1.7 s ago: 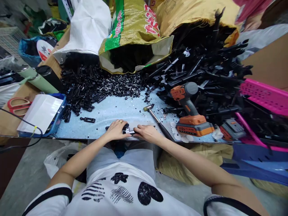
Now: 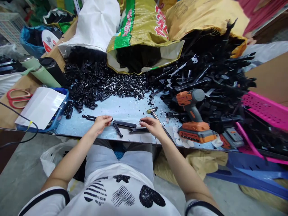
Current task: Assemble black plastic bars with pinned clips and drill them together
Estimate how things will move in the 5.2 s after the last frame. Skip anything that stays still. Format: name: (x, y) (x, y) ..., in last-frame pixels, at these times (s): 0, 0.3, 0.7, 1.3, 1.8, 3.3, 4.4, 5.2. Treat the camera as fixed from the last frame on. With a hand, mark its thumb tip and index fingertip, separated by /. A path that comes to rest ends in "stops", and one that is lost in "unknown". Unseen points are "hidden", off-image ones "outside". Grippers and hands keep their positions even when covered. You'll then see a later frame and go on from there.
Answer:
black plastic channel bar: (125, 125) (126, 124) (125, 125) (125, 125) (126, 125) (129, 154) (116, 103) (116, 103)
black forked plastic arm: (140, 131) (140, 131) (140, 131) (140, 131) (140, 131) (145, 158) hidden hidden
left hand: (114, 119)/(112, 119) (118, 121)/(116, 121) (116, 118)/(113, 120) (114, 122)/(117, 119) (115, 123)/(118, 121) (124, 146)/(127, 149) (105, 97)/(104, 96) (122, 123)/(126, 121)
right hand: (140, 122)/(140, 120) (137, 125)/(138, 123) (137, 124)/(137, 124) (137, 123)/(138, 122) (137, 123)/(137, 125) (147, 144)/(143, 149) (136, 68)/(140, 70) (134, 114)/(136, 110)

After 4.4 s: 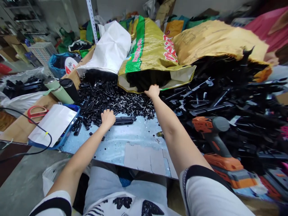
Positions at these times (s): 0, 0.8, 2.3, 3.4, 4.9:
black plastic channel bar: (124, 121) (124, 121) (117, 122) (135, 119) (135, 119)
black plastic channel bar: hidden (146, 143) (130, 152) (127, 152) (134, 147)
black forked plastic arm: hidden hidden hidden (144, 167) (155, 159)
short black plastic clip: hidden (131, 146) (120, 151) hidden (127, 153)
left hand: (112, 115)/(112, 114) (128, 147)/(133, 145) (120, 147)/(116, 139) (134, 157)/(136, 149) (140, 109)/(140, 109)
right hand: (145, 88)/(149, 90) (142, 137)/(144, 132) (123, 127)/(121, 120) (146, 168)/(148, 163) (166, 126)/(165, 124)

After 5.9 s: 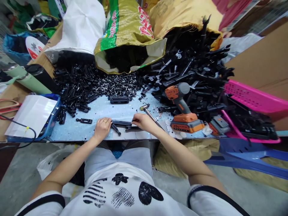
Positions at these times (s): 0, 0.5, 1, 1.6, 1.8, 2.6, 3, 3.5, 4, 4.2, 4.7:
black plastic channel bar: (122, 123) (124, 124) (124, 125) (135, 170) (135, 144) (117, 106) stops
black plastic channel bar: hidden hidden hidden hidden hidden hidden (124, 122) (130, 119) (131, 122) (129, 125) (128, 122)
black forked plastic arm: (136, 128) (135, 128) (136, 128) (150, 175) (143, 146) hidden hidden hidden hidden hidden hidden
short black plastic clip: (84, 121) (84, 121) (84, 121) (84, 121) (84, 121) (85, 119) (83, 118) (104, 122) (114, 123) (116, 122) (118, 120)
left hand: (111, 123)/(113, 120) (128, 132)/(128, 121) (129, 131)/(128, 122) (124, 158)/(133, 152) (131, 148)/(135, 131) (82, 121)/(85, 113) (88, 120)/(87, 117) (102, 126)/(102, 122) (116, 126)/(117, 122) (118, 124)/(118, 118) (119, 123)/(121, 116)
right hand: (132, 123)/(134, 123) (131, 126)/(130, 123) (135, 130)/(132, 122) unknown

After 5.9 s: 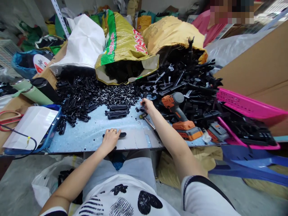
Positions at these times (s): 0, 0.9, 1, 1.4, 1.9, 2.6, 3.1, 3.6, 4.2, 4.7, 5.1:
black plastic channel bar: (115, 135) (114, 136) (114, 137) (114, 138) (124, 133) (120, 132) stops
black forked plastic arm: (142, 109) (131, 140) (130, 139) (131, 138) (138, 137) (138, 137) (138, 137) (138, 137) (138, 136) (143, 136) (144, 136)
left hand: (118, 136)/(121, 130) (127, 144)/(124, 131) (126, 143)/(123, 131) (126, 143)/(124, 134) (138, 109)/(140, 109) (108, 130)/(108, 130) (110, 130)/(109, 130) (112, 130)/(110, 130) (129, 134)/(131, 133) stops
right hand: (140, 100)/(141, 100) (132, 142)/(135, 139) (131, 141)/(135, 138) (131, 140)/(134, 136) (146, 112)/(147, 112) (130, 130)/(131, 130) (129, 135)/(127, 132) (135, 127)/(134, 124) (138, 131)/(137, 130) (134, 135)/(133, 134) (131, 133)/(130, 132)

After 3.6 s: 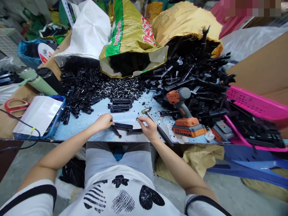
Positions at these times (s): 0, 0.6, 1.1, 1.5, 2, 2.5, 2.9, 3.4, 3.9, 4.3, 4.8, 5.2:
black plastic channel bar: (123, 126) (122, 125) (122, 125) (122, 125) (122, 126) (122, 126) (123, 126) (123, 127) (123, 126) (125, 127) (129, 147) (124, 128)
black forked plastic arm: (138, 131) (140, 129) (145, 129) (146, 129) (147, 129) (146, 128) (139, 129) (139, 129) (139, 129) (139, 128) (140, 147) (142, 121)
short black plastic clip: (116, 132) (116, 132) (116, 132) (116, 132) (116, 132) (116, 132) (116, 132) (116, 132) (116, 132) (119, 135) (116, 136) (113, 138)
left hand: (114, 123)/(113, 122) (131, 127)/(133, 127) (131, 126)/(132, 125) (130, 126)/(132, 126) (131, 126)/(132, 125) (128, 137)/(125, 125) (128, 137)/(126, 125) (112, 125)/(114, 121) (112, 126)/(115, 121) (121, 131)/(123, 125) (129, 141)/(125, 140) (128, 115)/(119, 125)
right hand: (138, 120)/(137, 118) (141, 125)/(140, 124) (136, 128)/(135, 128) (133, 126)/(133, 125) (135, 127)/(133, 126) (132, 125)/(132, 126) (142, 113)/(144, 111) (143, 103)/(143, 102) (135, 125)/(132, 123) (134, 130)/(131, 127) (145, 147)/(148, 143) (140, 114)/(141, 126)

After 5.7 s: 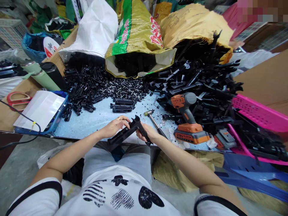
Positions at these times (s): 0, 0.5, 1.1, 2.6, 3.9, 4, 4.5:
black plastic channel bar: (122, 137) (128, 129) (127, 128) (119, 123) (131, 127) stops
black forked plastic arm: (143, 130) (148, 127) (146, 126) stops
short black plastic clip: (111, 142) (111, 130) (116, 119) hidden hidden hidden hidden
left hand: (125, 122)/(130, 130) (108, 120)/(112, 125) (116, 124)/(116, 119) (108, 120)/(115, 118) (127, 126)/(130, 116) (122, 125)/(126, 116) (100, 101)/(99, 99)
right hand: (139, 120)/(140, 135) (148, 118)/(147, 131) (117, 116)/(120, 114) (126, 131)/(128, 126) (197, 106)/(191, 104) (278, 95)/(267, 93) (185, 100)/(184, 96)

